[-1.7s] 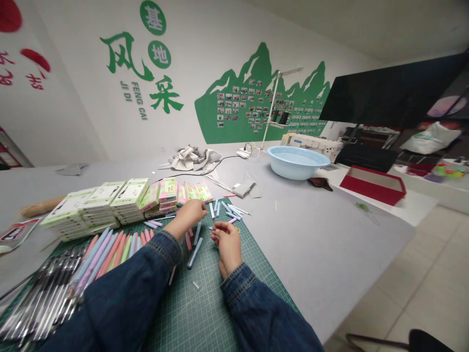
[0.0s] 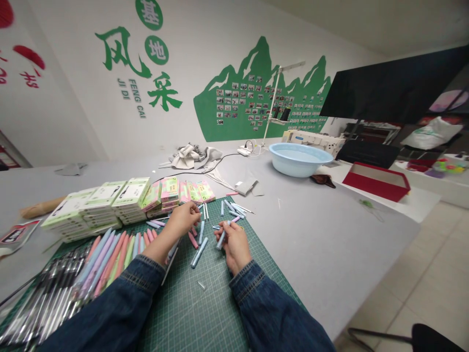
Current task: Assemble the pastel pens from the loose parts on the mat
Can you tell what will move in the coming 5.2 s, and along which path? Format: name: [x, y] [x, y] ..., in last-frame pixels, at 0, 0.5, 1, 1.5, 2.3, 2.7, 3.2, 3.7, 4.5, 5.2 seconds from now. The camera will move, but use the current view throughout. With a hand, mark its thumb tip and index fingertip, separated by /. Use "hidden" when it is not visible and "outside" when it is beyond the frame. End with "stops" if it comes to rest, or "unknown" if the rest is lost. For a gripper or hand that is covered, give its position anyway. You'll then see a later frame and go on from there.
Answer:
light blue pen barrel: [221, 240] [217, 231] [227, 226] [222, 228] [220, 229] [220, 228] [218, 229] [211, 233] [195, 237] [198, 237]
small pale blue pen plunger: [216, 227] [203, 234] [213, 229] [207, 231] [205, 233] [205, 233] [204, 234] [198, 233] hidden hidden
small clear pen click piece: [202, 286] [202, 286] [202, 286] [198, 241] [200, 236] [200, 236] [199, 237] hidden hidden hidden
left hand: [199, 215]/[200, 213] [204, 236]/[202, 233] [182, 258]/[185, 257] [199, 242]/[198, 243] [199, 239]/[198, 239] [199, 240]/[197, 241] [198, 240]/[197, 241] [197, 237]/[202, 220] [196, 230]/[197, 227] [198, 232]/[203, 229]
right hand: [223, 221]/[222, 224] [206, 232]/[208, 232] [218, 228]/[218, 226] [212, 229]/[211, 227] [210, 229]/[209, 227] [209, 230]/[209, 228] [208, 230]/[208, 229] [202, 235]/[199, 225] [191, 243]/[191, 250] [194, 238]/[198, 229]

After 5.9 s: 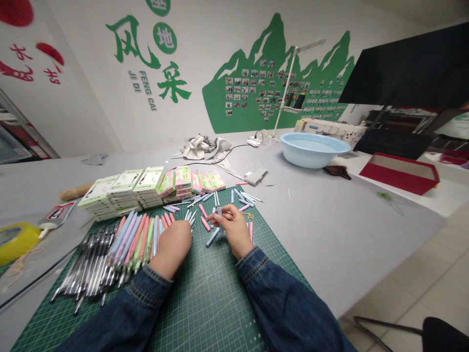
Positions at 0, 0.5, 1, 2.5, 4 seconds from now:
light blue pen barrel: [219, 212] [218, 213] [213, 219] [217, 210] [211, 225]
white pen refill: [183, 246] [191, 230] [200, 203] [214, 195] hidden
light blue tapered pen front section: hidden [188, 225] [188, 225] [196, 219] [204, 201]
left hand: [189, 234]/[188, 235] [196, 220]/[194, 224] [199, 198]/[197, 199] [194, 219]/[192, 222] [205, 202]/[208, 200]
right hand: [215, 214]/[221, 214] [212, 215]/[220, 215] [208, 221]/[211, 218] [215, 213]/[213, 210] [212, 217]/[208, 215]

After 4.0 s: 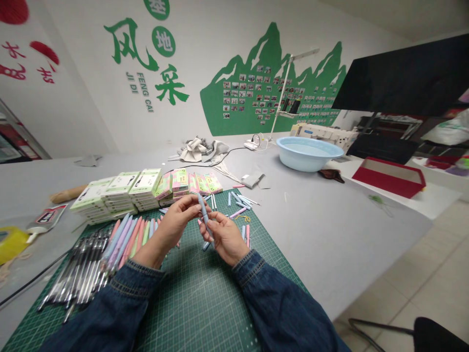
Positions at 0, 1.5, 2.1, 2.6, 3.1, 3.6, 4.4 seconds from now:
light blue pen barrel: [208, 228] [209, 244] [199, 222] [195, 220] hidden hidden [157, 231]
light blue tapered pen front section: [202, 204] [200, 214] [184, 209] [184, 210] hidden hidden [158, 250]
left hand: [203, 205]/[206, 203] [201, 212]/[206, 211] [182, 206]/[184, 204] [185, 206]/[190, 203] [156, 224]/[150, 224] [164, 228]/[167, 230] [209, 226]/[207, 224]
right hand: [209, 220]/[205, 218] [203, 224]/[198, 230] [205, 225]/[198, 220] [201, 230]/[193, 220] [220, 216]/[220, 215] [223, 214]/[223, 213] [253, 204]/[254, 204]

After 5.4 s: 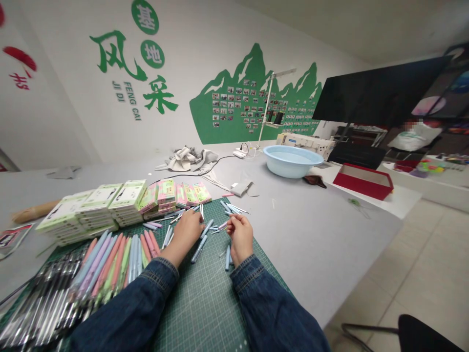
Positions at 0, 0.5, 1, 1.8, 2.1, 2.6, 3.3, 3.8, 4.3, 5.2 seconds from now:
light blue pen barrel: hidden hidden [227, 211] [231, 217] [219, 225] [223, 224] [221, 224] [216, 227] stops
small pale blue pen plunger: hidden hidden [221, 226] [221, 227] [205, 231] [205, 228] [204, 226] [199, 231] stops
left hand: [202, 225]/[201, 224] [201, 231]/[199, 233] [213, 215]/[216, 211] [211, 225]/[214, 221] [203, 230]/[201, 228] [166, 223]/[169, 222] [173, 225]/[173, 221] [191, 225]/[190, 222] [192, 225]/[189, 223] [197, 232]/[195, 229]
right hand: [232, 219]/[232, 217] [231, 218]/[231, 216] [225, 218]/[224, 213] [225, 221]/[226, 221] [208, 230]/[209, 230] [210, 227]/[213, 227] [208, 228]/[208, 225] [203, 232]/[202, 230] [203, 231]/[202, 230] [202, 231]/[207, 231]

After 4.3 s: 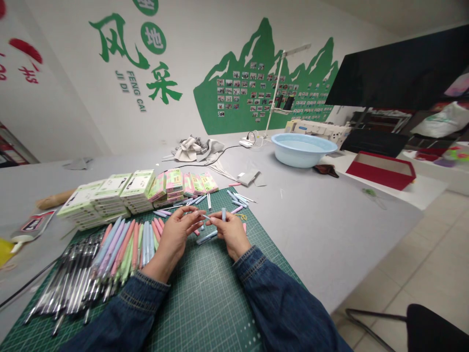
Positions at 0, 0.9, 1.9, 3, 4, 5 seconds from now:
light blue pen barrel: [224, 215] [224, 216] [222, 216] [208, 219] [221, 211] [225, 211]
left hand: [200, 212]/[197, 210] [205, 219]/[203, 217] [206, 222]/[206, 219] [204, 211]/[202, 210] [180, 214]/[180, 215] [179, 218]/[180, 219]
right hand: [211, 218]/[210, 217] [210, 218]/[215, 218] [210, 219]/[213, 219] [203, 224]/[199, 224] [214, 214]/[212, 210] [221, 209]/[223, 211]

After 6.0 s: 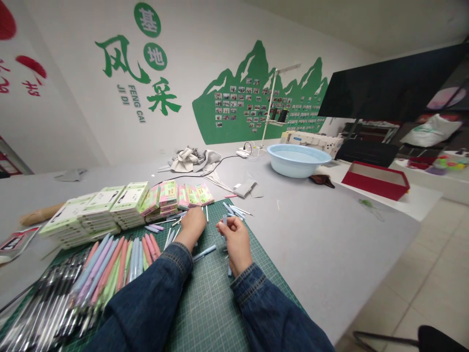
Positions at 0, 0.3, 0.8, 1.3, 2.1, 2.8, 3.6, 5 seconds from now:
light blue pen barrel: [224, 222] [224, 223] [217, 225] [210, 227] [218, 222] [207, 229] stops
white pen refill: [207, 213] [203, 212] [203, 210] [204, 216] [217, 206] [203, 216] stops
left hand: [200, 217]/[199, 215] [199, 220]/[197, 218] [193, 208]/[193, 208] [208, 219]/[208, 219] [206, 225]/[208, 221] [198, 201]/[198, 198] [205, 213]/[206, 208] [171, 225]/[169, 229]
right hand: [220, 222]/[223, 223] [220, 223]/[223, 224] [214, 227]/[215, 224] [207, 231]/[207, 226] [214, 224]/[215, 216] [203, 233]/[203, 224] stops

